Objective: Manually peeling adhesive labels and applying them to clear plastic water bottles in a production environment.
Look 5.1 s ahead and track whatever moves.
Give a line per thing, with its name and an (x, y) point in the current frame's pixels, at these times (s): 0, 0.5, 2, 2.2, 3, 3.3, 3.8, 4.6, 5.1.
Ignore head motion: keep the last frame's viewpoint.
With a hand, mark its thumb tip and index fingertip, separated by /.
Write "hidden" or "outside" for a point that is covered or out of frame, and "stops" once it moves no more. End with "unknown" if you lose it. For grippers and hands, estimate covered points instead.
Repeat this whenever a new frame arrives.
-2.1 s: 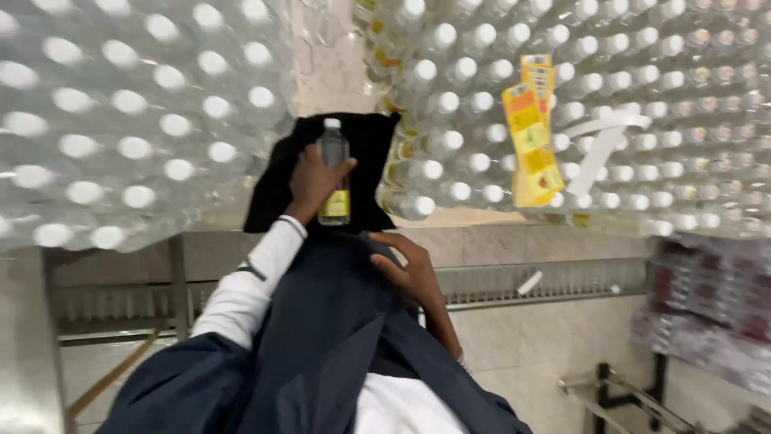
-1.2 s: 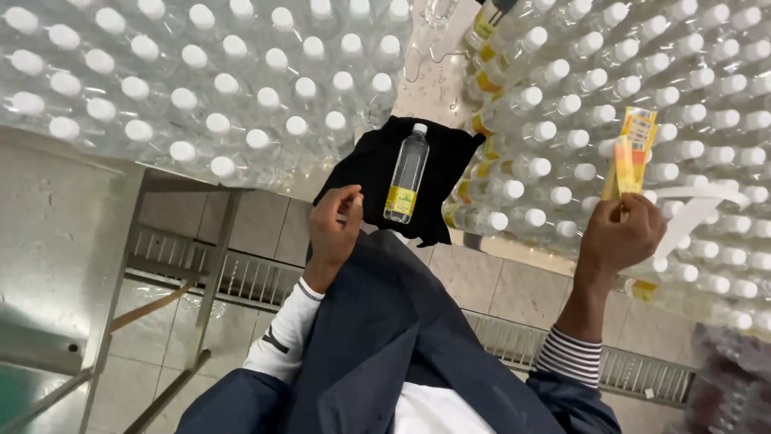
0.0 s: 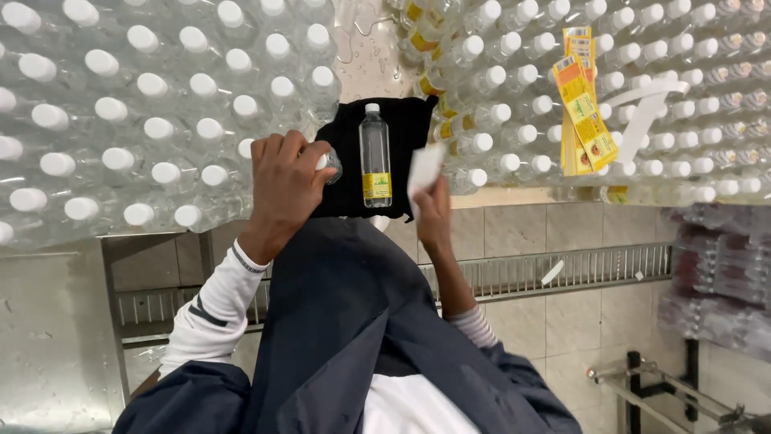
clear water bottle with white cap: (375, 157) (381, 158) (646, 205) (647, 198) stops
clear water bottle with white cap: (461, 180) (461, 180) (459, 180) (456, 181) (462, 186) (479, 211) (487, 189) (495, 192) (495, 192)
yellow adhesive label: (424, 172) (385, 135) (645, 221) (646, 215) (642, 238) (576, 237) (511, 215) (373, 170) (342, 171)
left hand: (346, 171)/(323, 150) (349, 166)/(336, 136) (457, 202)/(439, 165) (453, 193)/(444, 163) (456, 198)/(449, 168) (465, 211)/(466, 185) (476, 202)/(463, 195) (375, 173)/(372, 183) (359, 215)/(356, 211)
right hand: (412, 198)/(420, 184) (364, 161)/(392, 147) (617, 192)/(655, 211) (619, 186)/(654, 210) (614, 207)/(646, 232) (547, 219)/(573, 224) (487, 207)/(503, 203) (395, 214)/(421, 185) (358, 226)/(393, 197)

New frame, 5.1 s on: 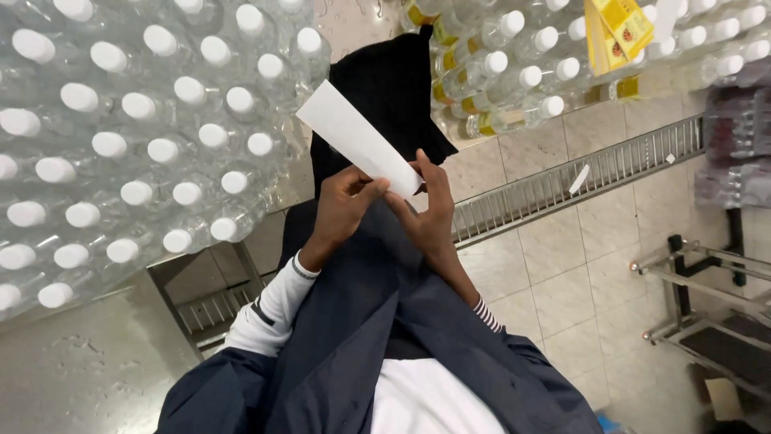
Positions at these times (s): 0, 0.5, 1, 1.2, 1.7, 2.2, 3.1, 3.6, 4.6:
yellow adhesive label: (359, 139) (370, 135) (381, 156) (386, 192) (367, 178) (414, 182) (391, 191) (403, 167) (328, 230)
white backing paper strip: hidden hidden (436, 166) (452, 142) outside outside outside hidden hidden
white backing paper strip: hidden hidden hidden hidden hidden hidden hidden (677, 10) outside
left hand: (387, 180)/(383, 177) (426, 163)/(420, 151) (410, 190)/(401, 183) (368, 215)/(360, 212) (346, 191)/(345, 182) (409, 181)/(399, 153) (401, 185)/(401, 181) (343, 181)/(344, 176) (319, 265)/(310, 253)
right hand: (389, 191)/(418, 152) (423, 171)/(421, 157) (437, 155)/(431, 157) (482, 115)/(472, 121) outside (414, 173)/(404, 154) (404, 173)/(398, 169) outside (341, 144)/(360, 102)

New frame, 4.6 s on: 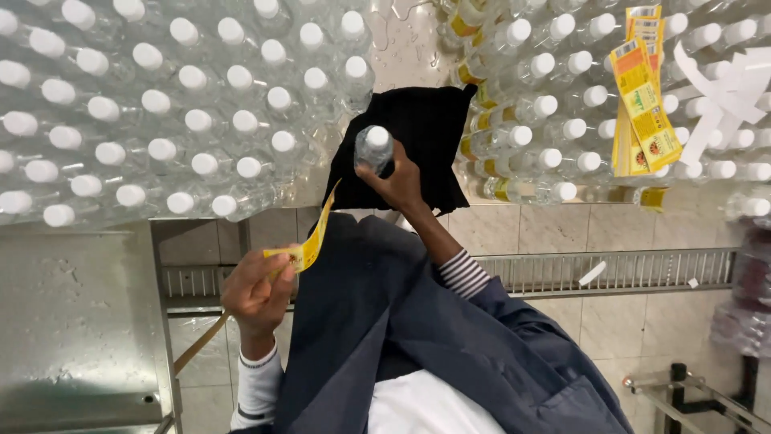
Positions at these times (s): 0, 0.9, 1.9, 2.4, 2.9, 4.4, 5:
clear water bottle with white cap: (375, 148) (409, 151) (408, 148) stops
yellow adhesive label: (313, 239) (341, 226) (364, 220) (376, 214) (402, 175) stops
left hand: (294, 268)/(290, 254) (305, 242)/(307, 230) (332, 231)/(333, 218) (342, 218)/(342, 205) (367, 174)/(351, 148) (373, 174)/(339, 148) (378, 175)/(349, 146)
right hand: (359, 166)/(389, 134) (409, 171)/(415, 160) (412, 171)/(432, 159) (422, 179)/(427, 167) (438, 184)/(436, 190) (439, 186)/(433, 188) (433, 194)/(445, 192)

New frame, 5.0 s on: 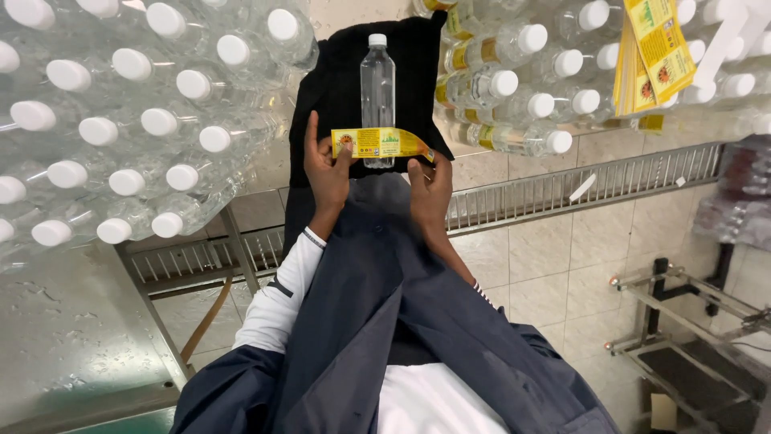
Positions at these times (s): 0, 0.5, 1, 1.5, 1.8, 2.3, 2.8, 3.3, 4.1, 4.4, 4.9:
clear water bottle with white cap: (378, 102) (378, 102) (378, 102) (379, 99) (396, 102) (388, 175) (351, 119) (400, 218) (653, 190) (667, 129) (669, 119)
yellow adhesive label: (381, 143) (372, 141) (371, 140) (358, 140) (346, 153) (362, 229) (423, 152) (434, 243) (621, 166) (631, 133) (632, 122)
left hand: (349, 142)/(308, 113) (338, 141)/(302, 110) (341, 146)/(307, 112) (342, 174)/(284, 140) (404, 183)/(352, 140) (328, 142)/(390, 107) (336, 86)/(281, 78) (423, 267)/(434, 193) (519, 223)/(536, 177) (482, 201)/(487, 163) (472, 192)/(471, 157)
right hand: (413, 157)/(427, 150) (433, 154)/(444, 148) (391, 139)/(380, 136) (359, 82)/(404, 57) (375, 90)/(426, 52) (373, 180)/(399, 115) (377, 209)/(413, 173) (379, 254)/(407, 204) (615, 175)/(625, 166) (631, 121)/(665, 143) (632, 108)/(685, 130)

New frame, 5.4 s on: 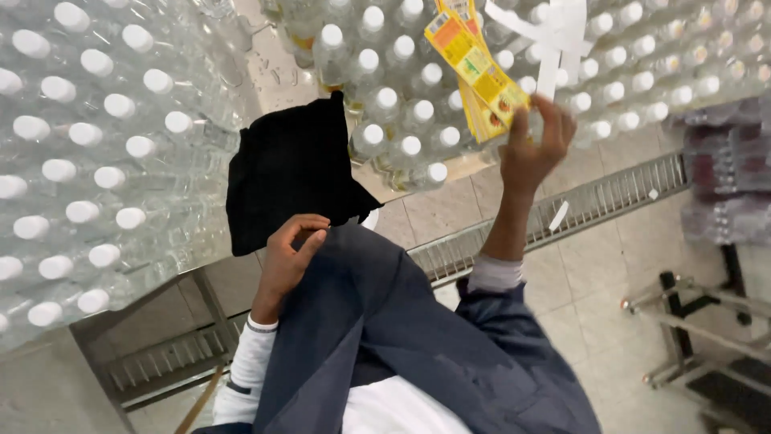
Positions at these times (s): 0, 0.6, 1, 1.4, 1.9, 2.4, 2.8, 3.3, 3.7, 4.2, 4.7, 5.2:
yellow adhesive label: (476, 68) (484, 51) (508, 40) (294, 145) (214, 182) (209, 208) (204, 186) (205, 209) (279, 226) (250, 197) (295, 181) (330, 227)
white backing paper strip: hidden hidden hidden hidden hidden hidden hidden hidden (373, 152) (517, 68) stops
left hand: (326, 231)/(327, 224) (287, 236)/(287, 221) (286, 236)/(289, 218) (331, 211)/(331, 191) (268, 215)/(270, 208) (261, 218)/(269, 219) (279, 223)/(276, 215) (273, 224)/(271, 218) (262, 268)/(257, 266) (260, 232)/(271, 232) (288, 244)/(278, 222) (281, 175)/(289, 180)
right hand: (518, 112)/(537, 103) (508, 70)/(518, 83) (537, 62)/(536, 60) (357, 167)/(350, 158) (284, 224)/(296, 187) (269, 237)/(277, 215) (269, 227)/(275, 195) (280, 222)/(276, 217) (416, 121)/(420, 132) (342, 198)/(339, 184) (294, 222)/(299, 227) (390, 277)/(391, 272)

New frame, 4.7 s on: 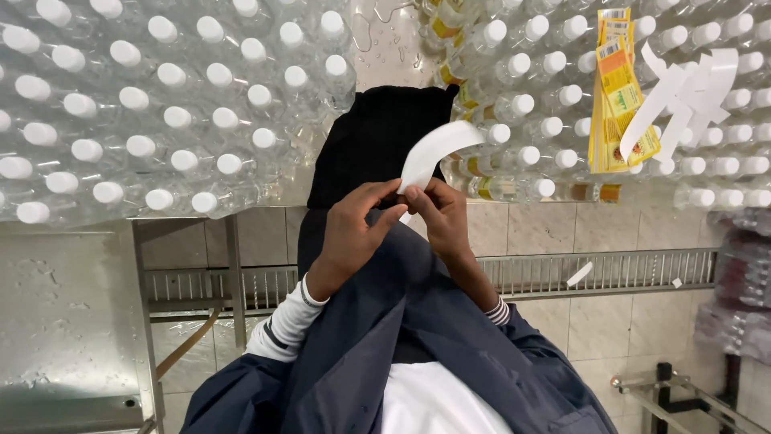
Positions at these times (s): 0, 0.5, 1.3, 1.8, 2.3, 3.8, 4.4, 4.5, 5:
clear water bottle with white cap: (337, 84) (337, 84) (337, 84) (337, 84) (388, 92) (407, 146) (393, 139) stops
yellow adhesive label: (431, 151) (439, 204) (572, 271) (344, 239) (242, 229) (357, 190) (359, 147) (373, 157) (378, 180)
left hand: (405, 206)/(399, 184) (408, 143)/(412, 150) (550, 272)/(578, 246) (349, 256)/(352, 244) (243, 238)/(253, 233) (340, 217)/(342, 199) (377, 169)/(380, 148) (392, 169)/(396, 149) (375, 181)/(364, 180)
right hand: (408, 190)/(406, 196) (480, 267)/(478, 264) (582, 296)/(556, 287) (367, 132)/(383, 98) (371, 116)/(395, 88) (392, 173)/(429, 144) (397, 203)/(400, 177) (405, 194)/(409, 180) (420, 187)/(424, 188)

